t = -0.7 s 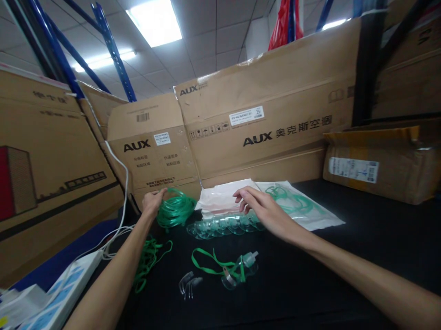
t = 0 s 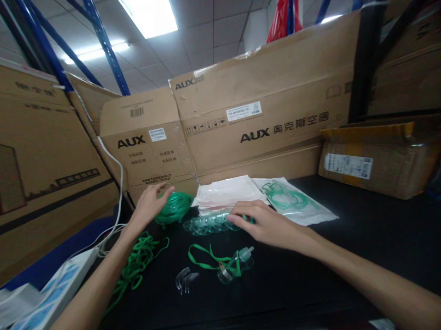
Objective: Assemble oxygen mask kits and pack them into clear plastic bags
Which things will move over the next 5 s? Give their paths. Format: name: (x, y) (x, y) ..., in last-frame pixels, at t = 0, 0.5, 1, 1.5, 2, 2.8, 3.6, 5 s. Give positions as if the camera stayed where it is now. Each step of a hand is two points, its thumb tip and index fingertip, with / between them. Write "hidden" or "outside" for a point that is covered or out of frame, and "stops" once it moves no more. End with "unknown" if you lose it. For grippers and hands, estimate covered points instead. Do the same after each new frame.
clear oxygen mask: (236, 264) (254, 230) (250, 247) (246, 254) (246, 255) (245, 262) (244, 263) (257, 237)
green elastic strap: (210, 257) (233, 238) (237, 249) (236, 258) (225, 254) (224, 256) (224, 256) (257, 231)
metal nose clip: hidden (246, 221) (241, 246) (238, 251) (188, 243) hidden (194, 280) hidden
left hand: (174, 189)/(169, 186) (238, 255)/(232, 216) (243, 261)/(245, 239) (238, 264)/(243, 242) (194, 247)/(197, 242) (202, 284)/(211, 283) (189, 282)/(186, 288) (255, 238)/(257, 240)
right hand: (229, 219)/(229, 229) (251, 241)/(252, 234) (250, 255)/(248, 242) (248, 256)/(248, 255) (251, 255)/(253, 255) (250, 263)/(248, 261) (250, 266)/(248, 263) (256, 231)/(257, 228)

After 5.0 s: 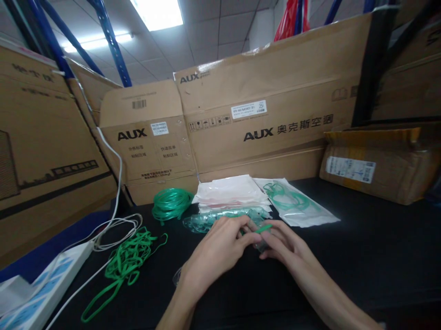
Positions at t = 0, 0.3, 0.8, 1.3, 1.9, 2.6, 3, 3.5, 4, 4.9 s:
clear oxygen mask: (260, 237) (237, 220) (241, 253) (255, 242) (281, 229) (262, 245) (262, 244) (263, 237) (264, 233) (273, 223)
green elastic strap: (260, 230) (229, 218) (229, 246) (232, 245) (227, 258) (244, 264) (245, 266) (243, 276) (245, 293) (130, 229)
left hand: (258, 238)/(260, 239) (233, 225)/(232, 248) (231, 258)/(231, 275) (224, 247)/(228, 263) (195, 245)/(197, 255) (245, 247)/(245, 262) (246, 250)/(240, 271) (248, 270)/(235, 298) (247, 297)/(234, 326) (142, 223)/(137, 238)
right hand: (261, 230)/(259, 228) (231, 212)/(224, 206) (228, 272)/(218, 235) (256, 259)/(246, 238) (272, 236)/(268, 220) (258, 256)/(249, 239) (256, 254)/(249, 239) (258, 243)/(251, 230) (258, 237)/(253, 225) (262, 224)/(264, 211)

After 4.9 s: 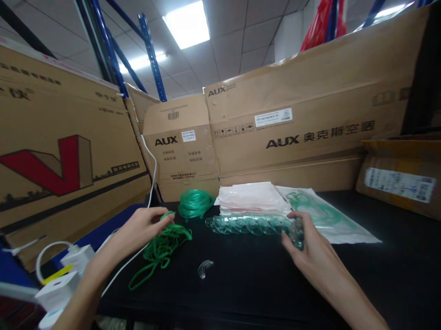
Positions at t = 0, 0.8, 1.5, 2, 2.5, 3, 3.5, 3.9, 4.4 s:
clear oxygen mask: (296, 232) (280, 222) (291, 210) (282, 218) (277, 223) (271, 223) (274, 223) (274, 223) (282, 222)
green elastic strap: (167, 220) (173, 235) hidden hidden hidden hidden hidden hidden hidden
left hand: (176, 216)/(170, 229) (273, 221)/(276, 207) (274, 223)/(276, 213) (266, 224)/(269, 218) (261, 222)/(265, 217) (260, 223)/(265, 218) (265, 226)/(267, 219) (264, 225)/(266, 219) (268, 222)/(270, 210)
right hand: (284, 231)/(287, 219) (274, 228)/(264, 202) (289, 214)/(279, 198) (291, 222)/(277, 207) (285, 232)/(272, 212) (284, 227)/(265, 214) (280, 220)/(272, 215) (279, 223)/(270, 215) (303, 200)/(297, 202)

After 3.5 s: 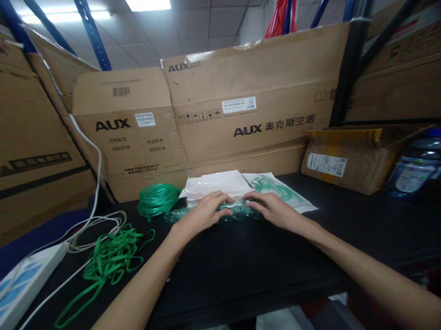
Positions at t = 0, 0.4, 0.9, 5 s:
clear plastic bag with white backing: (279, 192) (279, 192) (279, 192) (225, 186)
coil of green tubing: (274, 189) (274, 189) (274, 189) (297, 237)
left hand: (233, 213)/(235, 206) (232, 212)/(234, 205) (235, 208)/(238, 197) (251, 173)/(247, 172)
right hand: (247, 204)/(240, 201) (246, 207)/(237, 201) (265, 183)/(261, 186) (273, 251)/(260, 236)

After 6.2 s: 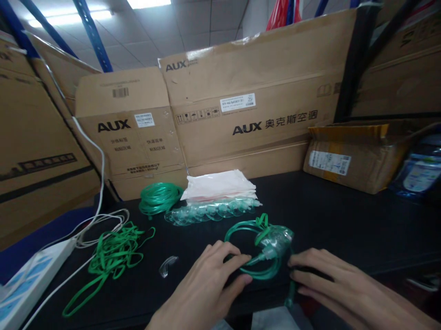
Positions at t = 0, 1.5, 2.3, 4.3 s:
coil of green tubing: (253, 249) (240, 249) (236, 254) (243, 270)
clear oxygen mask: (277, 242) (267, 252) (268, 262) (293, 234)
green elastic strap: (263, 226) (261, 228) hidden (297, 250)
left hand: (244, 278)/(254, 263) (254, 284)/(252, 272) (245, 275)/(249, 273) (237, 290)/(240, 277)
right hand: (302, 297)/(282, 287) (263, 264)/(249, 261) (262, 267)/(258, 269) (289, 227)/(284, 226)

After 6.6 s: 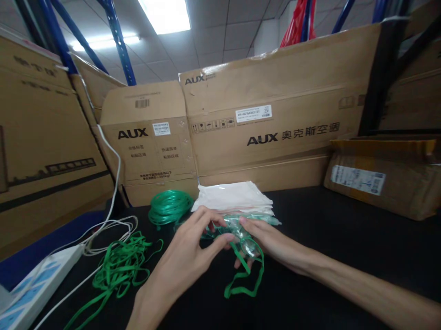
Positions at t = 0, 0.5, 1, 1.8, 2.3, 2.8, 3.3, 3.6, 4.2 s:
clear oxygen mask: (243, 238) (243, 241) (246, 245) (248, 232) (248, 235) (252, 235) (250, 238) (253, 238) (255, 227)
green elastic strap: (245, 273) (235, 267) (236, 271) (232, 259) (233, 260) (238, 260) (234, 266) (233, 266) (239, 269)
left hand: (230, 236)/(227, 233) (237, 243)/(241, 249) (233, 251)/(232, 260) (212, 241)/(206, 248) (232, 242)/(238, 251) (232, 253)/(232, 265) (234, 245)/(230, 269) (235, 246)/(231, 268) (237, 266)/(233, 283)
right hand: (238, 218)/(223, 228) (238, 221)/(233, 234) (238, 247)/(238, 240) (246, 247)/(243, 225) (236, 242)/(237, 232) (234, 244)/(240, 235) (237, 250)/(238, 239) (239, 248)/(237, 237) (241, 224)/(245, 222)

